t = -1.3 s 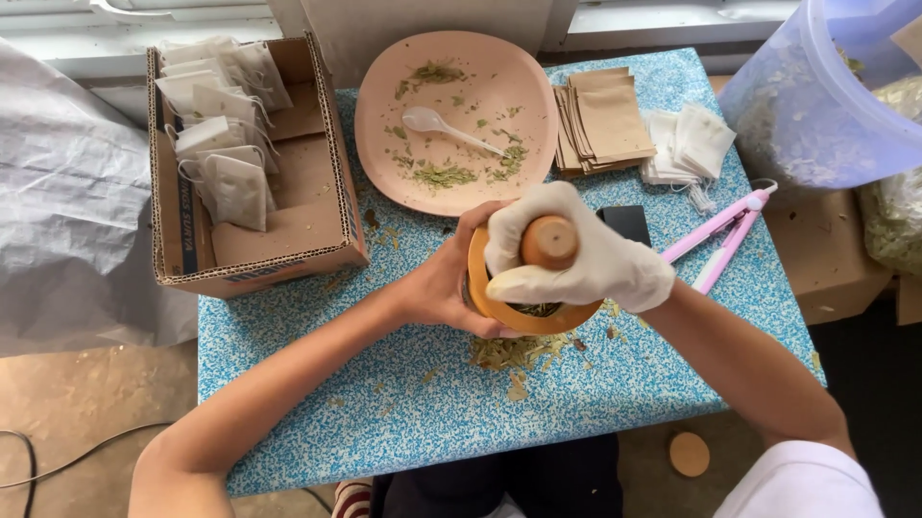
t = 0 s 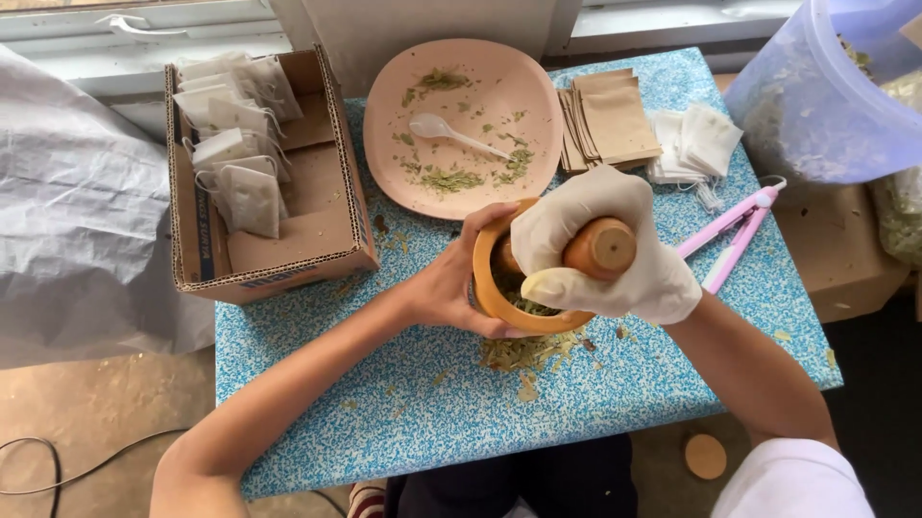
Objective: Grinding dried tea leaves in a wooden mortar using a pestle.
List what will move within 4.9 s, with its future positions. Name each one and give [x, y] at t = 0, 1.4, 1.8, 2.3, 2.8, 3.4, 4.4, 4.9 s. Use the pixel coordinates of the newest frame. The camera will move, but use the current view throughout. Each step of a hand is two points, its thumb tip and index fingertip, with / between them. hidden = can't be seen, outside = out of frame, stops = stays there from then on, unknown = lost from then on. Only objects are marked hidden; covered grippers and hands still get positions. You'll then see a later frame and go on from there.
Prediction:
wooden pestle: [576, 253] [585, 259] [593, 248] [570, 277] [556, 263] [547, 244] [576, 253] [571, 259]
right hand: [507, 294]/[548, 285] [553, 287]/[586, 285] [560, 254]/[586, 257] [516, 351]/[548, 314] [502, 299]/[519, 285] [486, 236]/[510, 246] [535, 245]/[566, 272] [526, 250]/[554, 280]

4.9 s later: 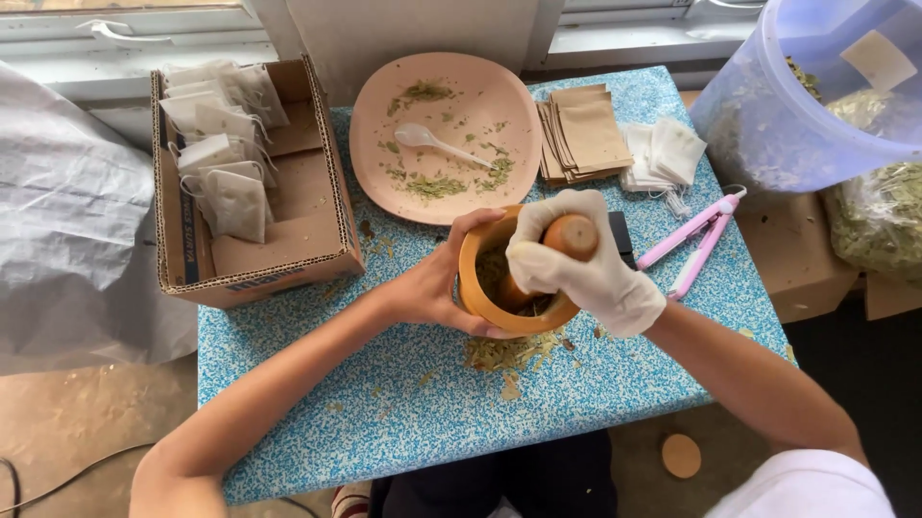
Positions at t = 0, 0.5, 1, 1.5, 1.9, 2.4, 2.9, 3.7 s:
wooden pestle: [547, 260] [541, 273] [567, 259] [550, 262] [526, 292] [576, 246] [563, 268] [571, 191]
wooden mortar: [520, 273] [519, 274] [519, 273] [518, 272] [516, 275] [520, 273] [517, 274] [477, 274]
left hand: [497, 336]/[503, 211] [499, 335]/[505, 212] [496, 338]/[501, 221] [497, 338]/[499, 220] [499, 338]/[503, 219] [499, 341]/[504, 216] [500, 336]/[503, 212] [459, 344]/[449, 212]
right hand: [506, 252]/[532, 281] [486, 288]/[514, 300] [535, 265]/[550, 283] [521, 262]/[552, 284] [458, 309]/[506, 319] [590, 203]/[607, 227] [521, 297]/[542, 294] [692, 109]/[647, 146]

